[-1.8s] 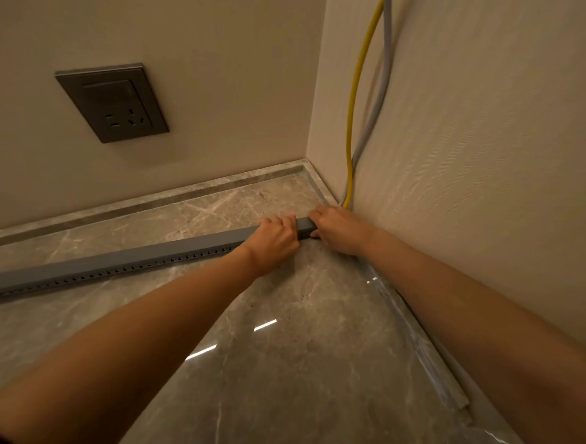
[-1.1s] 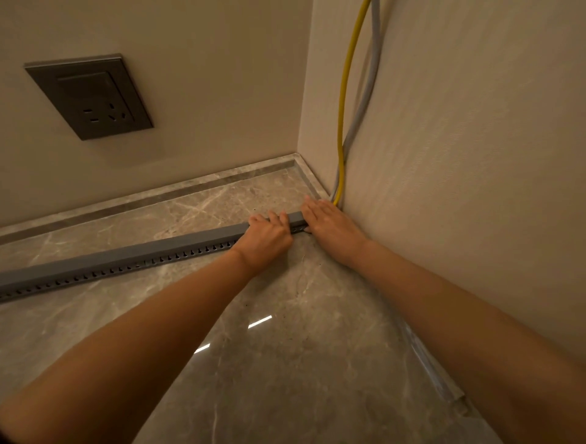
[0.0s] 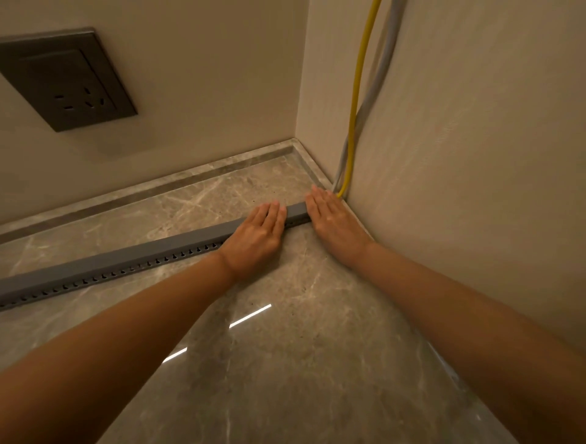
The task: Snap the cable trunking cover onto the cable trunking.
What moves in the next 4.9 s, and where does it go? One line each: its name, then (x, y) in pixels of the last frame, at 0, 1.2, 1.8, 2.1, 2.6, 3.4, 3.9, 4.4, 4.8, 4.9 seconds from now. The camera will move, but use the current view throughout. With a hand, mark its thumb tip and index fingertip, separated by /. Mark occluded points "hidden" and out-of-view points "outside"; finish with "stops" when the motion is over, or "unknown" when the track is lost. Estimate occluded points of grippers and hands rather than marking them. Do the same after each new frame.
grey slotted cable trunking: (165, 258) (112, 273) (162, 263) (95, 271) (70, 279) (15, 291) outside outside outside (40, 283)
smooth grey trunking cover: (165, 246) (110, 260) (72, 272) (82, 291) (63, 300) outside outside outside outside (61, 292)
left hand: (267, 235)/(266, 219) (199, 245)/(190, 238) (213, 246)/(197, 236) (213, 258)/(203, 238) (172, 257)/(171, 242) (122, 278)/(114, 262) (91, 289)/(88, 267) (53, 297)/(50, 276) (58, 294)/(55, 275) (47, 298)/(43, 278)
right hand: (324, 220)/(317, 210) (267, 238)/(269, 225) (238, 235)/(246, 224) (234, 250)/(234, 230) (205, 248)/(201, 235) (151, 267)/(153, 246) (142, 268)/(142, 248) (91, 289)/(96, 263) (92, 287)/(99, 265) (93, 286)/(100, 262)

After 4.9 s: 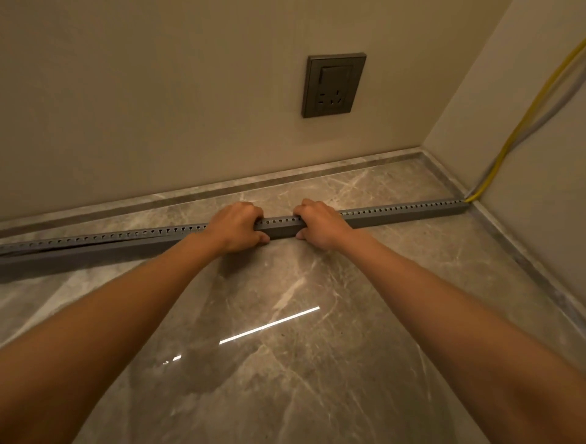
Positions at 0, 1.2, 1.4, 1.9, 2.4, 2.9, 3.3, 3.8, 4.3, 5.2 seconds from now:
grey slotted cable trunking: (261, 224) (236, 223) (226, 225) (218, 225) (173, 228) (175, 230) (131, 234) (129, 236) (177, 233) (117, 236)
smooth grey trunking cover: (273, 233) (240, 235) (229, 237) (220, 238) (174, 242) (176, 243) (131, 249) (128, 250) (186, 243) (124, 249)
left hand: (270, 234)/(260, 222) (232, 237)/(226, 226) (219, 234)/(216, 224) (210, 234)/(208, 222) (156, 241)/(155, 229) (160, 241)/(164, 226) (115, 247)/(113, 232) (113, 247)/(111, 234) (71, 254)/(74, 243) (10, 259)/(13, 240)
right hand: (297, 232)/(297, 217) (252, 233)/(252, 221) (241, 234)/(245, 222) (233, 232)/(240, 223) (183, 239)/(189, 225) (193, 239)/(199, 226) (135, 245)/(145, 230) (133, 247)/(143, 238) (112, 251)/(122, 233) (37, 260)/(55, 247)

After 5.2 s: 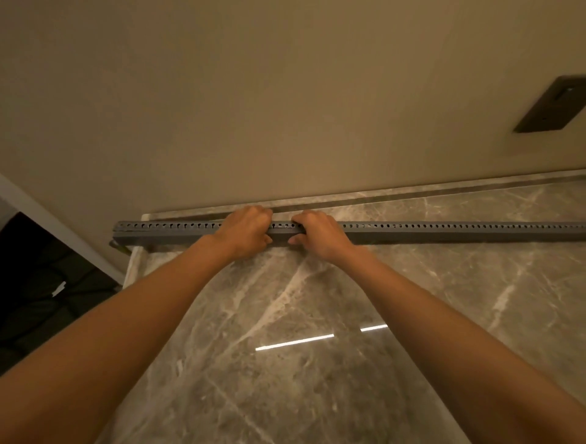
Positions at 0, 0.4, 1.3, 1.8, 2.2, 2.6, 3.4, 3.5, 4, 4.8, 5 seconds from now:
grey slotted cable trunking: (350, 225) (347, 227) (324, 227) (306, 229) (296, 228) (295, 226) (300, 226) (299, 224) (297, 225) (323, 226) (333, 225)
smooth grey trunking cover: (355, 237) (352, 238) (325, 239) (306, 241) (297, 240) (296, 239) (301, 237) (300, 236) (298, 236) (323, 238) (334, 236)
left hand: (269, 234)/(265, 219) (271, 234)/(266, 221) (229, 236)/(222, 226) (186, 239)/(184, 223) (179, 235)/(177, 219) (168, 242)/(168, 224) (158, 237)/(157, 219) (150, 236)/(152, 219) (147, 233)/(143, 220) (239, 234)/(236, 216) (245, 235)/(240, 218)
right hand: (288, 237)/(294, 229) (289, 237)/(293, 227) (245, 238)/(253, 232) (206, 240)/(213, 230) (198, 238)/(205, 224) (192, 241)/(200, 222) (209, 238)/(217, 220) (208, 238)/(216, 220) (210, 237)/(217, 221) (255, 236)/(258, 218) (277, 237)/(281, 219)

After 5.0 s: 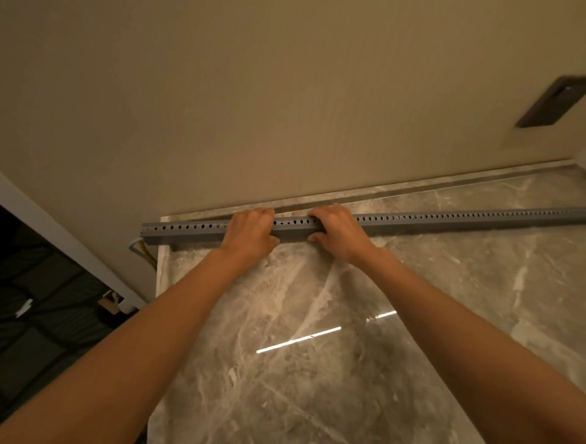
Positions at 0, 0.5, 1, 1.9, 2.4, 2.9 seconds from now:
grey slotted cable trunking: (366, 219) (397, 218) (413, 217) (414, 209) (412, 202) (422, 198)
smooth grey trunking cover: (368, 230) (403, 228) (412, 228) (413, 200) (412, 194) (421, 190)
left hand: (277, 234)/(268, 217) (326, 228)/(322, 215) (394, 219)/(400, 198) (404, 207)/(396, 197) (385, 227)/(394, 217) (400, 206)/(400, 203)
right hand: (308, 234)/(309, 215) (342, 232)/(345, 219) (429, 226)/(426, 204) (447, 202)/(442, 187) (450, 194)/(447, 183) (452, 190)/(449, 184)

